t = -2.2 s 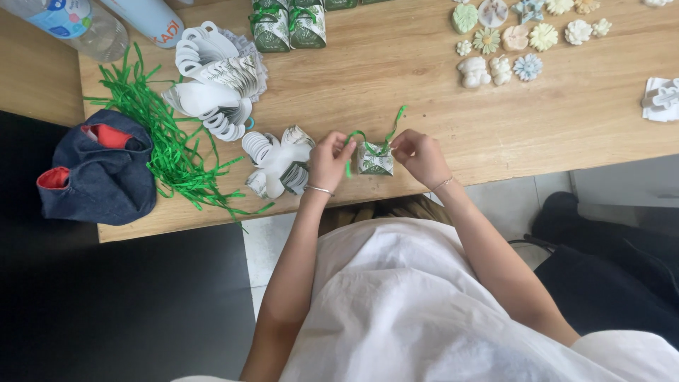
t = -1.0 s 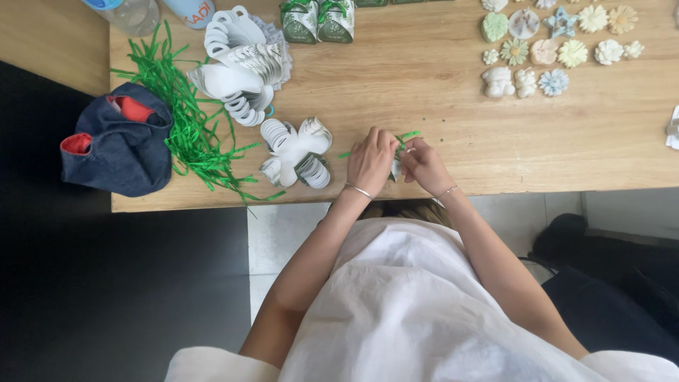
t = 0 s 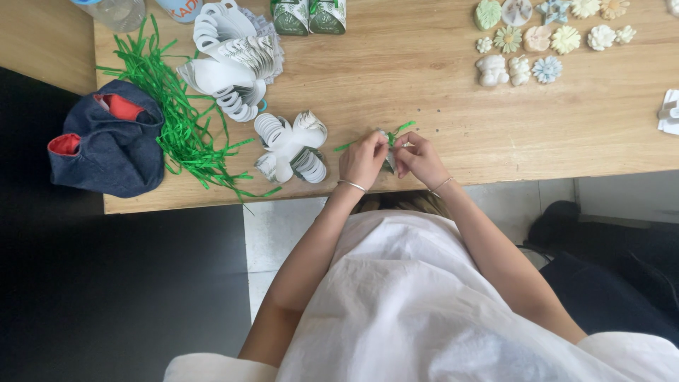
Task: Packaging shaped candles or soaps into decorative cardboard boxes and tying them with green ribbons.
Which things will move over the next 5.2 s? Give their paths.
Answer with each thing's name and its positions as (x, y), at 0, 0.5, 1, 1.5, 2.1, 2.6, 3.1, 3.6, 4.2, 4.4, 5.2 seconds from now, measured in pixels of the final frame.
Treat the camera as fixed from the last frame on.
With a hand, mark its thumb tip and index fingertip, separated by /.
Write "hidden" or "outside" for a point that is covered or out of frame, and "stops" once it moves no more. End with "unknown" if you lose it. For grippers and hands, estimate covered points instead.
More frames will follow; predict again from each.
green and white cardboard gift box: (389, 159) (388, 163) (392, 151) (389, 147) (394, 155) (394, 153) (384, 152) (380, 155) (404, 147) stops
green ribbon: (393, 137) (392, 138) (401, 138) (293, 119) (191, 115) (114, 111) hidden hidden hidden hidden hidden
left hand: (387, 146)/(383, 142) (389, 145)/(385, 143) (382, 142)/(383, 144) (268, 87)/(271, 79) (79, 56)/(72, 55) (78, 64)/(57, 47) (166, 131)/(148, 108) (276, 125)/(241, 88) (410, 177)/(395, 131) (410, 172)/(395, 133) (392, 163)/(399, 126)
right hand: (397, 151)/(396, 148) (392, 155)/(392, 153) (441, 117)/(438, 125) (416, 143)/(412, 131) (423, 148)/(418, 144) (423, 147)/(419, 145) (411, 149)/(410, 144) (372, 165)/(387, 133) (401, 162)/(407, 128) (394, 157)/(403, 133) (435, 145)/(434, 122)

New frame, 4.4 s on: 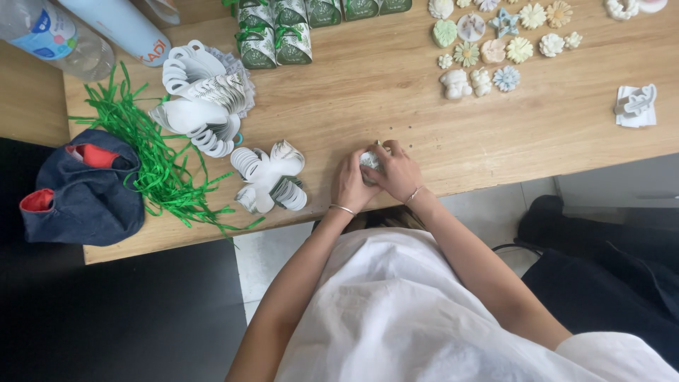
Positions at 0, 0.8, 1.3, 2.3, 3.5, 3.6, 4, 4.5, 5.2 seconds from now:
green and white cardboard gift box: (371, 162) (372, 158) (366, 161) (363, 156) (358, 162) (357, 161) (362, 163) (357, 170) (357, 170)
pale yellow figurine soap: hidden hidden hidden hidden (362, 159) (361, 159) (381, 133) (363, 124) (366, 122)
clear plastic bag with printed slip: hidden hidden hidden hidden (362, 160) (361, 160) (381, 135) (364, 129) (370, 132)
left hand: (383, 185)/(364, 148) (365, 177)/(366, 140) (370, 159)/(359, 145) (371, 161)/(358, 146) (356, 192)/(335, 142) (355, 193)/(333, 143) (360, 186)/(325, 143) (364, 126)/(365, 116) (354, 135)/(349, 118)
right hand: (365, 172)/(372, 147) (404, 155)/(400, 134) (378, 156)/(377, 149) (375, 159)/(375, 151) (361, 179)/(375, 135) (361, 181)/(374, 141) (364, 152)/(389, 125) (388, 118)/(384, 116) (403, 115)/(394, 116)

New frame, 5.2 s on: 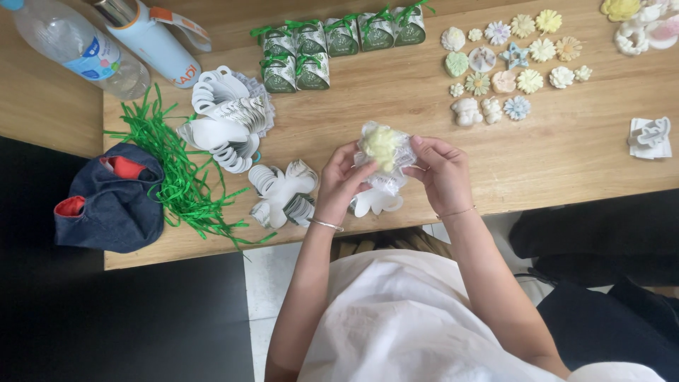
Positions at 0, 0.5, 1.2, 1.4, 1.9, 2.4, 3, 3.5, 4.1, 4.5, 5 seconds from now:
pale yellow figurine soap: (382, 147) (368, 164) hidden hidden hidden hidden (361, 164) (352, 150) (371, 161) (363, 167) (395, 152)
clear plastic bag with printed slip: (385, 157) (368, 171) (379, 140) (369, 133) (367, 149) (366, 159) (365, 162) (363, 147) (376, 162) (369, 163) (329, 153)
left hand: (370, 160)/(365, 143) (339, 145)/(349, 150) (384, 166)/(366, 136) (373, 156)/(359, 131) (363, 159)/(359, 143) (356, 164)/(356, 151) (342, 149)/(361, 150) (347, 146)/(341, 138) (355, 153)/(354, 150) (333, 150)/(334, 148) (288, 147)/(290, 146)
right hand: (417, 142)/(409, 143) (400, 168)/(389, 151) (383, 169)/(395, 143) (381, 178)/(376, 160) (387, 154)/(392, 133) (396, 149)/(394, 146) (384, 172)/(378, 167) (392, 165)/(390, 148) (369, 181)/(380, 152) (366, 185)/(378, 148) (387, 171)/(401, 142)

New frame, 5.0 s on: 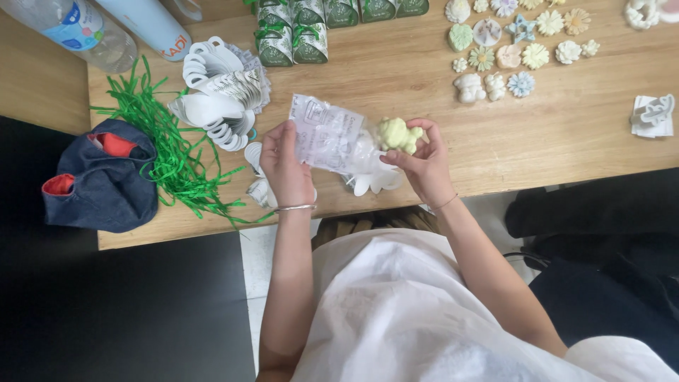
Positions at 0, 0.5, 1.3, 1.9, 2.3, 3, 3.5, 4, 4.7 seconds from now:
pale yellow figurine soap: (400, 135) (413, 103) (397, 84) (394, 79) (401, 74) (431, 68) (394, 81) (419, 92) (437, 99)
clear plastic bag with printed slip: (331, 135) (326, 157) (331, 163) (334, 166) (338, 172) (344, 175) (347, 178) (353, 179) (360, 183)
left hand: (288, 128)/(290, 127) (288, 141)/(291, 143) (295, 146)/(298, 144) (298, 148)/(301, 146) (301, 150)/(304, 148) (309, 151)/(312, 149) (315, 152)/(318, 150) (321, 153)/(324, 151) (332, 155)/(334, 155)
right hand: (391, 154)/(406, 124) (425, 118)/(426, 85) (402, 102)/(395, 73) (390, 103)/(400, 64) (412, 86)/(393, 61) (435, 79)/(391, 70) (404, 98)/(405, 57) (407, 108)/(429, 86) (448, 101)/(431, 86)

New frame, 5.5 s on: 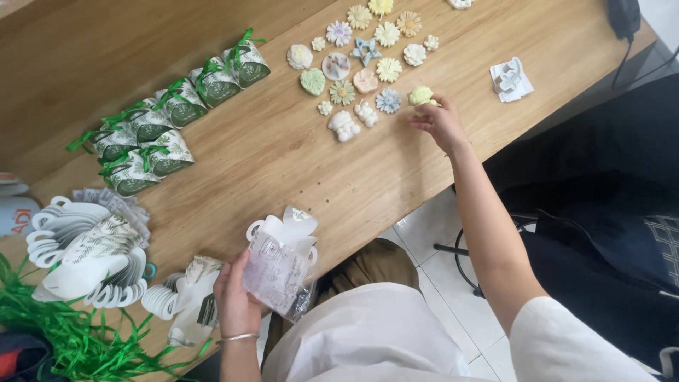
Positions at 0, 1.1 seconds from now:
pale yellow figurine soap: (422, 98) (396, 76)
clear plastic bag with printed slip: (278, 274) (268, 247)
left hand: (242, 257)/(247, 256) (229, 236)/(231, 236)
right hand: (420, 106)/(422, 94) (381, 89)/(406, 75)

